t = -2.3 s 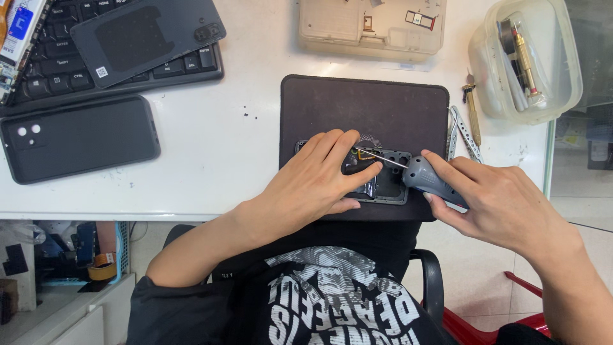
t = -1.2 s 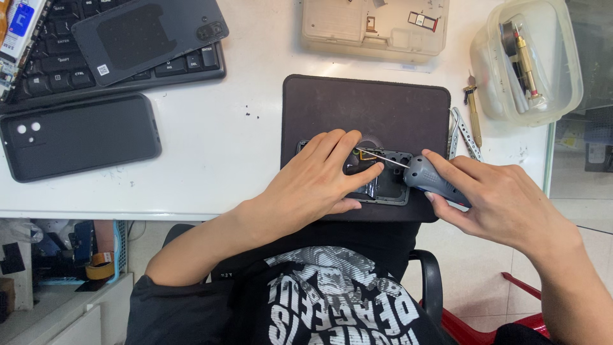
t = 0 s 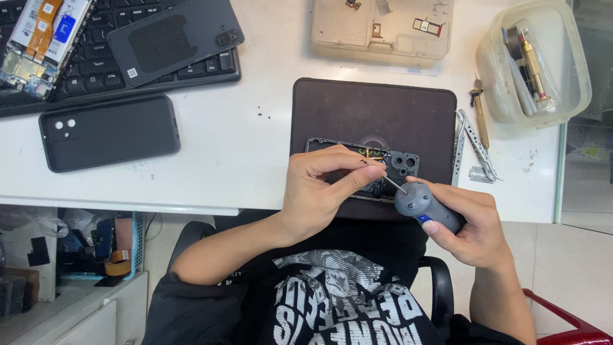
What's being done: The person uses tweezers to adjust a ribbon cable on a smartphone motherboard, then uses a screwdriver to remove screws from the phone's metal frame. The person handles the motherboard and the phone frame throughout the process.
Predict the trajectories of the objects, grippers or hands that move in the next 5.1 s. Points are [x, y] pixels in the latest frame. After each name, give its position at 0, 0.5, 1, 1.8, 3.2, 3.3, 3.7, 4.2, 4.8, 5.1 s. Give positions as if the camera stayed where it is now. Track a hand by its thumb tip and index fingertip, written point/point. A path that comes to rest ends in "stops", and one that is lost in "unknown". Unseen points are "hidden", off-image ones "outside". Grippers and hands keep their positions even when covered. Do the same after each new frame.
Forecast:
grey electric screwdriver: [422, 204] [441, 203] [451, 189] [446, 187] [417, 208] [416, 204] [418, 205] [413, 205] stops
dark grey phone frame: [362, 171] [362, 171] [362, 171] [362, 171] [377, 160] [378, 158] [386, 153] stops
left hand: [372, 174]/[379, 167] [252, 118]/[264, 129] [251, 117]/[258, 98] [262, 126]/[266, 92] [350, 203]/[331, 141] [352, 204]/[336, 145] [371, 197]/[375, 142] [371, 199]/[373, 145] stops
right hand: [423, 222]/[418, 182] [437, 218]/[435, 181] [451, 202]/[443, 170] [441, 202]/[439, 166] [411, 221]/[426, 180] [410, 218]/[425, 178] [409, 217]/[424, 178] [405, 218]/[419, 180] stops

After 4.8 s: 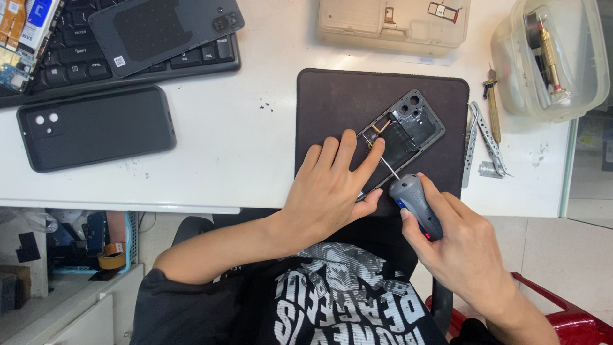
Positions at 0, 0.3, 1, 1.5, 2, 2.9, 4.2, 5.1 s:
left hand: [375, 193]/[377, 141] [375, 193]/[377, 141] [374, 193]/[376, 144] [373, 195]/[372, 149] [375, 209]/[359, 139] [373, 208]/[345, 141] [364, 214]/[340, 135] [365, 214]/[343, 134]

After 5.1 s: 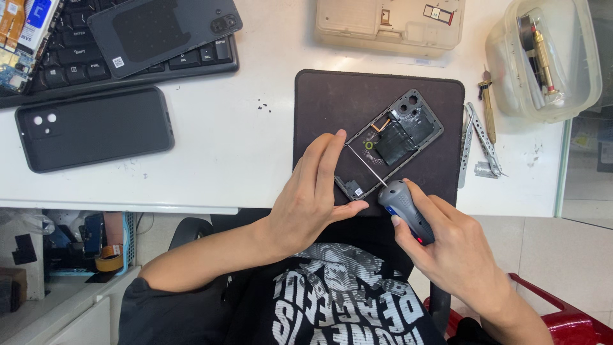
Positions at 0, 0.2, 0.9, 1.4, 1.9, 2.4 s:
grey electric screwdriver: [403, 207] [403, 208] [400, 210] [400, 210] [402, 210] [436, 188]
dark grey phone frame: [388, 146] [388, 146] [388, 146] [388, 146] [389, 150] [386, 168]
left hand: [363, 214]/[340, 134] [363, 215]/[341, 136] [364, 215]/[341, 136] [363, 215]/[341, 137] [358, 212]/[343, 131] [341, 199]/[344, 113]
right hand: [395, 220]/[406, 181] [395, 221]/[406, 182] [393, 222]/[403, 184] [392, 223]/[402, 183] [395, 222]/[407, 183] [430, 205]/[432, 159]

